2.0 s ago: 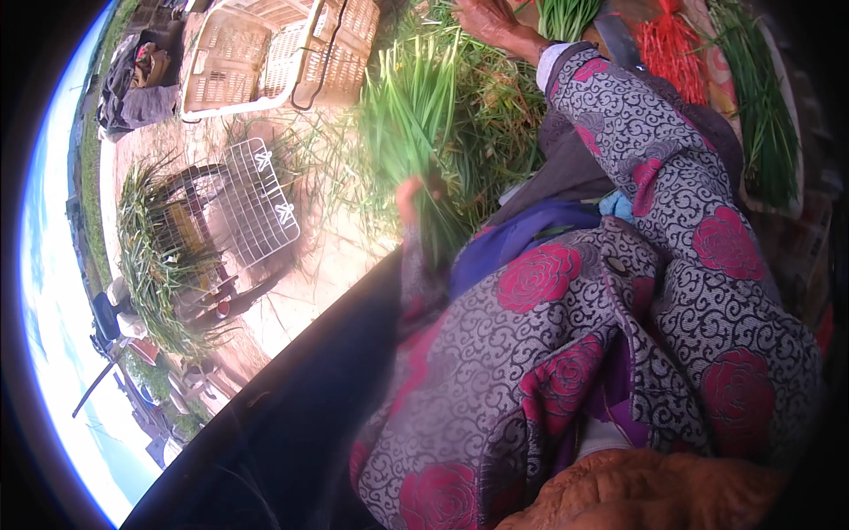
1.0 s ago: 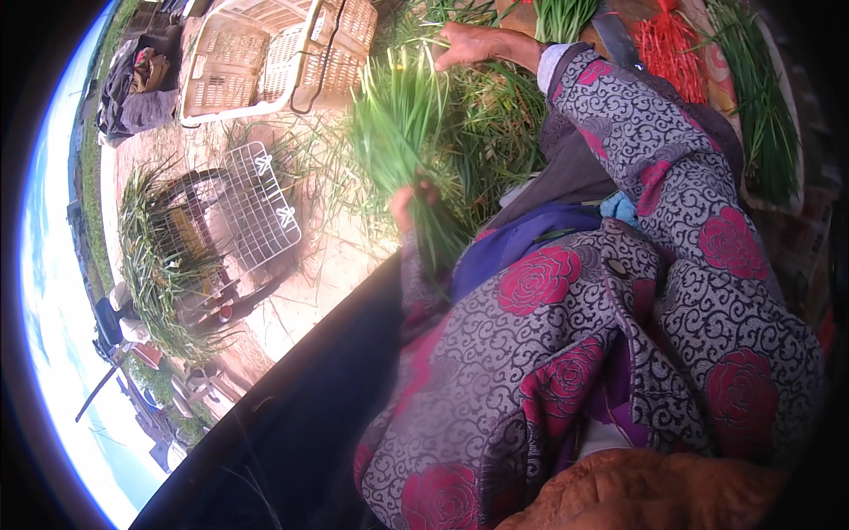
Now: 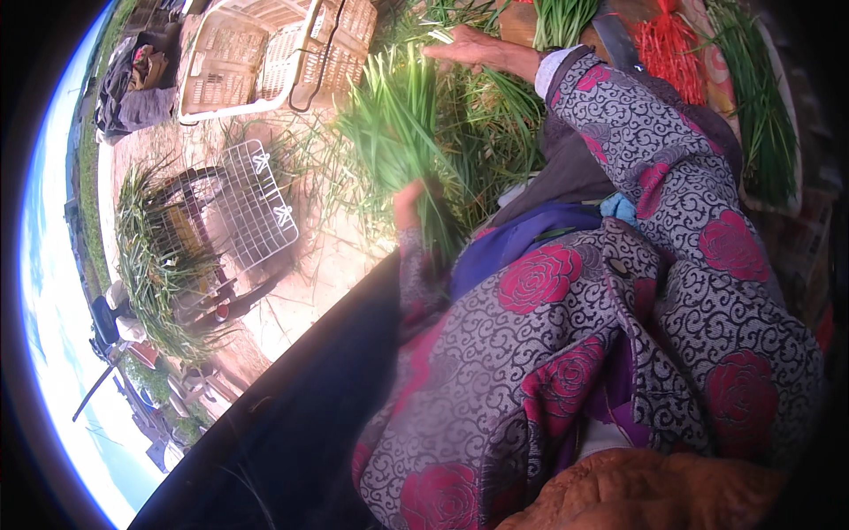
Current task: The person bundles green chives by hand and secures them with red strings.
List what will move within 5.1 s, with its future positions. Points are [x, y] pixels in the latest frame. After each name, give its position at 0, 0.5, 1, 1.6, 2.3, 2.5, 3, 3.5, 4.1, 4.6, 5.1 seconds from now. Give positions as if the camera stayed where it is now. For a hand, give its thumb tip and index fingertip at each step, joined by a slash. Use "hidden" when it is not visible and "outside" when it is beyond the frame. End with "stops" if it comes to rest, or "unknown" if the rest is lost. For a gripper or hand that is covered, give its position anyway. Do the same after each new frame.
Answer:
bunch of green chives: [402, 146] [402, 146] [406, 143] [388, 157] [408, 133] [397, 143] [395, 139] [405, 140] [393, 147] [387, 149] [404, 145]
bunch of green chives with aligned white ends: [497, 82] [522, 59] [507, 91] [504, 46] [511, 93] [519, 54] [493, 105] [507, 92] [521, 79] [517, 72] [508, 84]
left hand: [423, 178]/[425, 175] [411, 181]/[419, 175] [415, 177]/[428, 175] [391, 191]/[404, 190] [434, 146]/[430, 136] [416, 155]/[411, 148] [416, 161]/[419, 156] [421, 169]/[426, 156] [406, 166]/[412, 164] [390, 173]/[400, 168] [418, 164]/[426, 151]
right hand: [433, 59]/[451, 56] [474, 19]/[481, 16] [426, 59]/[442, 51] outside [440, 98]/[461, 95] [441, 32]/[443, 33] [408, 82]/[418, 93] [435, 60]/[453, 59] [469, 74]/[473, 71] [464, 57]/[463, 47] [435, 69]/[450, 65]

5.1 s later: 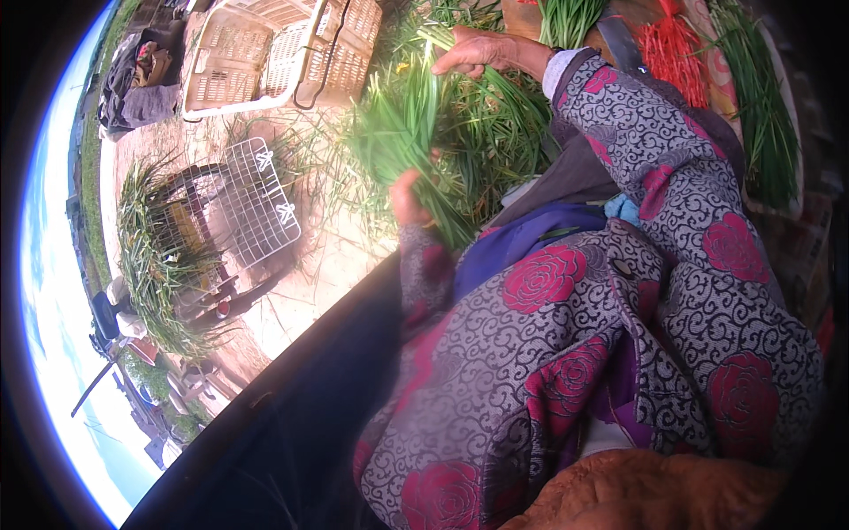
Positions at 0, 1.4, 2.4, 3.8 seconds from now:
bunch of green chives: [405, 148] [397, 148] [432, 180] [392, 127]
bunch of green chives with aligned white ends: [507, 87] [515, 89] [503, 169] [505, 92]
left hand: [418, 167]/[427, 154] [407, 162]/[414, 159] [450, 185]/[459, 181] [423, 165]/[430, 161]
right hand: [435, 74]/[449, 69] [458, 84]/[471, 82] [465, 149]/[472, 145] [420, 44]/[431, 46]

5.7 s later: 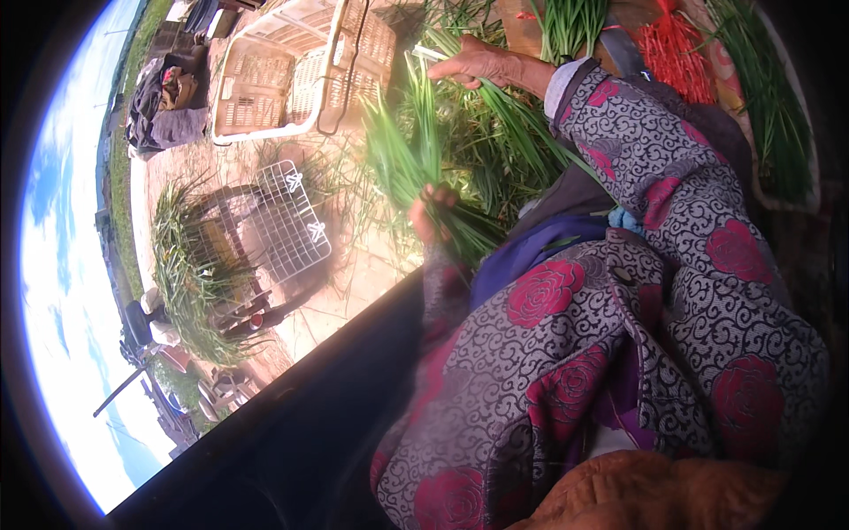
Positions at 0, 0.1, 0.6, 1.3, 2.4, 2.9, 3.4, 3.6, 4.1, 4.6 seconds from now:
bunch of green chives: [417, 170] [418, 169] [413, 171] [417, 167] [427, 155] [420, 158] [416, 158] [418, 156] [416, 157] [422, 164]
bunch of green chives with aligned white ends: [511, 113] [509, 112] [499, 98] [499, 111] [504, 128] [494, 136] [488, 110] [500, 110] [510, 94] [511, 110]
left hand: [422, 189]/[428, 192] [427, 187]/[436, 188] [422, 187]/[432, 176] [428, 191]/[443, 184] [442, 163]/[454, 159] [443, 172]/[450, 165] [442, 182]/[442, 172] [441, 179]/[447, 172] [440, 179]/[446, 172] [439, 189]/[447, 184]
right hand: [431, 74]/[439, 79] [435, 72]/[435, 79] [440, 43]/[451, 49] [433, 83]/[434, 90] [428, 114]/[448, 114] [423, 122]/[449, 121] [422, 76]/[437, 77] [430, 87]/[436, 80] [448, 52]/[441, 36] [445, 104]/[445, 99]

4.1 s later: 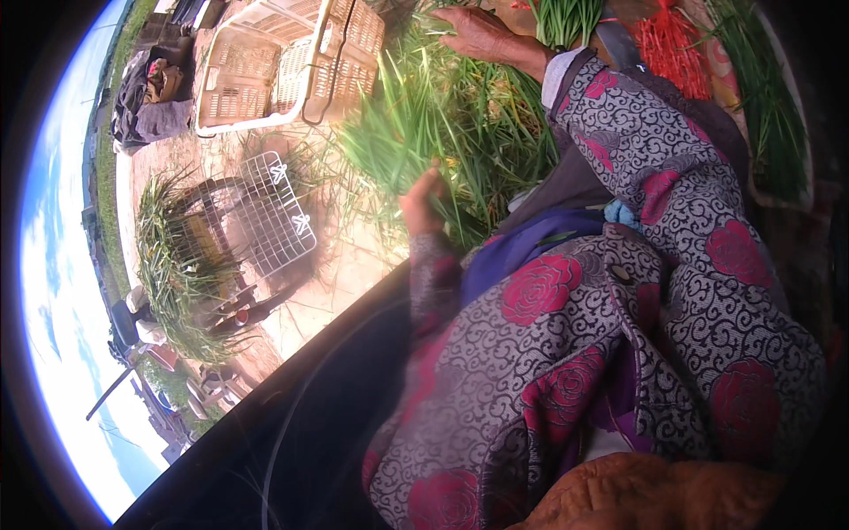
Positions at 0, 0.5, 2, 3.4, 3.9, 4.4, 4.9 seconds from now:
bunch of green chives: [405, 146] [411, 153] [381, 158] [395, 147] [402, 151] [426, 145] [387, 175]
bunch of green chives with aligned white ends: [504, 82] [505, 99] [518, 83] [501, 113] [502, 117] [515, 81] [505, 77]
left hand: [429, 169]/[436, 161] [428, 178]/[436, 174] [393, 178]/[404, 162] [415, 181]/[427, 161] [421, 180]/[433, 170] [440, 177]/[452, 171] [400, 178]/[405, 172]
right hand: [441, 37]/[434, 22] [436, 91]/[436, 85] outside/[499, 8] [439, 53]/[453, 63] [423, 60]/[443, 69] [464, 16]/[481, 27] [440, 45]/[453, 43]

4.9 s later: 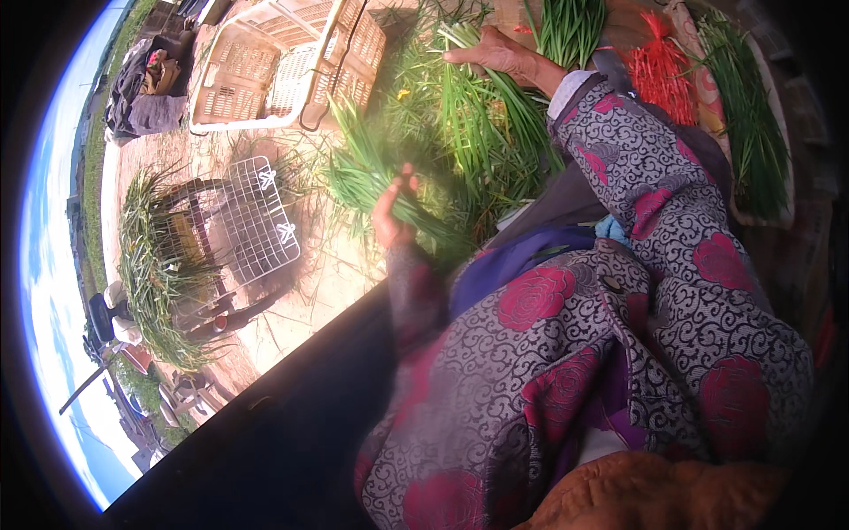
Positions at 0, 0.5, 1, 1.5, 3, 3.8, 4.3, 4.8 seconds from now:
bunch of green chives: [382, 183] [413, 151] [415, 155] [407, 162] [360, 168] [371, 169] [386, 169] [391, 167]
bunch of green chives with aligned white ends: [507, 95] [506, 121] [501, 130] [530, 100] [548, 125] [542, 98] [515, 93] [506, 95]
left hand: [394, 186]/[399, 181] [435, 148]/[427, 138] [425, 154]/[428, 150] [425, 161]/[432, 159] [386, 183]/[383, 164] [391, 195]/[391, 176] [400, 195]/[400, 171] [403, 190]/[406, 168]
right hand: [448, 58]/[459, 58] [440, 113]/[434, 104] [436, 126]/[416, 118] [464, 76]/[466, 69] [510, 75]/[510, 64] [503, 18]/[512, 5] [448, 30]/[446, 35] [442, 32]/[460, 49]

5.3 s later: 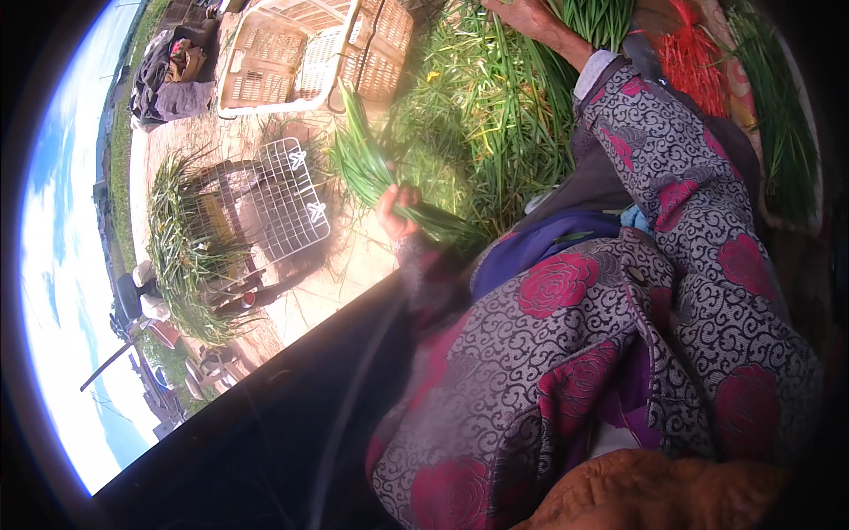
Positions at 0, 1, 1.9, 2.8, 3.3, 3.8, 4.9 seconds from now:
bunch of green chives: [381, 183] [424, 154] [406, 167] [408, 168] [395, 175] [413, 168] [435, 155]
bunch of green chives with aligned white ends: [550, 69] [510, 99] [547, 79] [505, 114] [553, 89] [513, 121] [525, 113]
left hand: [392, 187]/[390, 163] [446, 167]/[443, 160] [421, 170]/[412, 165] [434, 167]/[421, 154] [413, 189]/[396, 164] [432, 188]/[418, 164] [447, 139]/[436, 131]
right hand: [482, 1]/[486, 0] [448, 61]/[467, 64] [472, 33]/[476, 21] [452, 54]/[433, 56] outside/[534, 7] [439, 68]/[461, 79] [466, 100]/[470, 93]

